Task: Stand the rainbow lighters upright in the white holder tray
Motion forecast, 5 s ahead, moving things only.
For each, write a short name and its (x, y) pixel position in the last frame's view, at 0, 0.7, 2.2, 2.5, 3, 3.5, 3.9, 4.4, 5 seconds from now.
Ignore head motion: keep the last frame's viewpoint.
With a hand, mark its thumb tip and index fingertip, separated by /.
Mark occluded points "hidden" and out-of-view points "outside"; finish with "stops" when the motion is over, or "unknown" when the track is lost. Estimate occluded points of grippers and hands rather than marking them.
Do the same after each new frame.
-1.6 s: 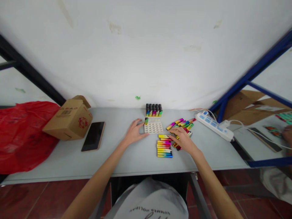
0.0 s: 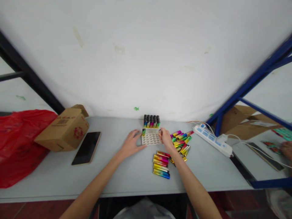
silver-gold lighter: (164, 134) (159, 128) (147, 131) (148, 133) stops
red-gold lighter: (163, 155) (163, 155) (163, 155) (163, 155) (163, 151) (166, 131) (158, 133) (158, 133) (157, 131)

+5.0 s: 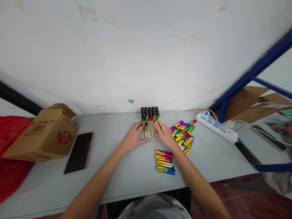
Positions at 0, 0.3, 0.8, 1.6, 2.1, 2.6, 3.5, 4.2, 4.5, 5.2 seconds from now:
red-gold lighter: (156, 126) (152, 130) (147, 130) (147, 130) (147, 130) (147, 130) (147, 130) (147, 130) hidden hidden
pink-gold lighter: (164, 154) (164, 154) (164, 154) (165, 149) (162, 126) (158, 127) (158, 128) (152, 131) (148, 132) (147, 132)
right hand: (155, 123)/(152, 127) (150, 128)/(152, 131) (146, 130)/(148, 130) (167, 150)/(166, 149) (162, 118)/(161, 122) (152, 124)/(158, 133) (152, 126)/(155, 131) (149, 131)/(152, 135) (146, 135)/(149, 134) (181, 128)/(183, 123)

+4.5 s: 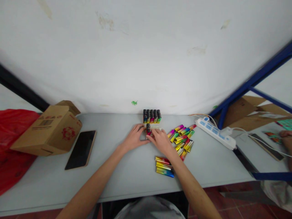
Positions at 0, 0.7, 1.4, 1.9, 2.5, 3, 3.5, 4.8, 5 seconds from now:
white holder tray: (155, 133) (155, 134) (155, 134) (155, 134) (155, 134) (155, 134) (155, 134) (156, 126) (156, 125)
purple-gold lighter: (179, 128) (179, 128) (176, 126) (169, 122) (158, 132) (161, 132) (160, 133) (151, 134) (151, 135)
right hand: (147, 136)/(150, 135) (181, 132)/(183, 127) (174, 126)/(175, 119) (168, 118)/(168, 116) (156, 127)/(155, 134) (155, 128)/(159, 139) (154, 131)/(158, 138) (151, 137)/(151, 138) (150, 139)/(150, 139)

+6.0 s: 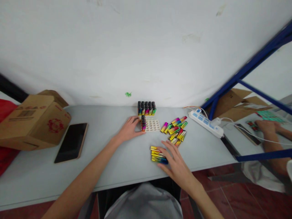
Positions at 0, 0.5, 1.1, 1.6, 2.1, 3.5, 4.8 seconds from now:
red-gold lighter: (156, 149) (164, 137) (166, 139) stops
silver-gold lighter: (158, 154) (163, 141) stops
blue-gold lighter: (159, 159) (161, 144) stops
green-gold lighter: (184, 125) (184, 125) (186, 122) (187, 112) (162, 116) (148, 119) (144, 120)
right hand: (160, 162)/(157, 149) (159, 142)/(162, 133) (184, 118)/(188, 117) (184, 109)/(185, 111) (157, 111)/(161, 121) (148, 118)/(149, 123) (184, 129)/(188, 130)

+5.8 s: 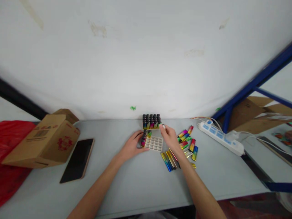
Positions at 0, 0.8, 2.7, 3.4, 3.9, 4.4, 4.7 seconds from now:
silver-gold lighter: (164, 128) (162, 136) (149, 137) stops
red-gold lighter: (190, 130) (190, 130) hidden (162, 138) (162, 138) (155, 139) (153, 140)
right hand: (159, 125)/(162, 134) (157, 133)/(160, 140) unknown

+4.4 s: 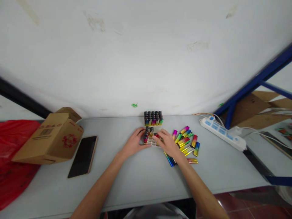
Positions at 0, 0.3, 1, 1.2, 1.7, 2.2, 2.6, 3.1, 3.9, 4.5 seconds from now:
red-gold lighter: (157, 136) (155, 137) (150, 134) stops
blue-gold lighter: (197, 149) (197, 149) (197, 149) (197, 149) (197, 149) (195, 149) (202, 145) (181, 130) (163, 138) (160, 135)
right hand: (153, 136)/(157, 142) (153, 136)/(153, 140) (148, 137)/(151, 137) (155, 139)/(156, 139) (200, 139)/(198, 139) (195, 139)/(195, 136) (200, 145)/(199, 142) (180, 131)/(174, 129) (163, 129)/(162, 143) (159, 134)/(155, 133)

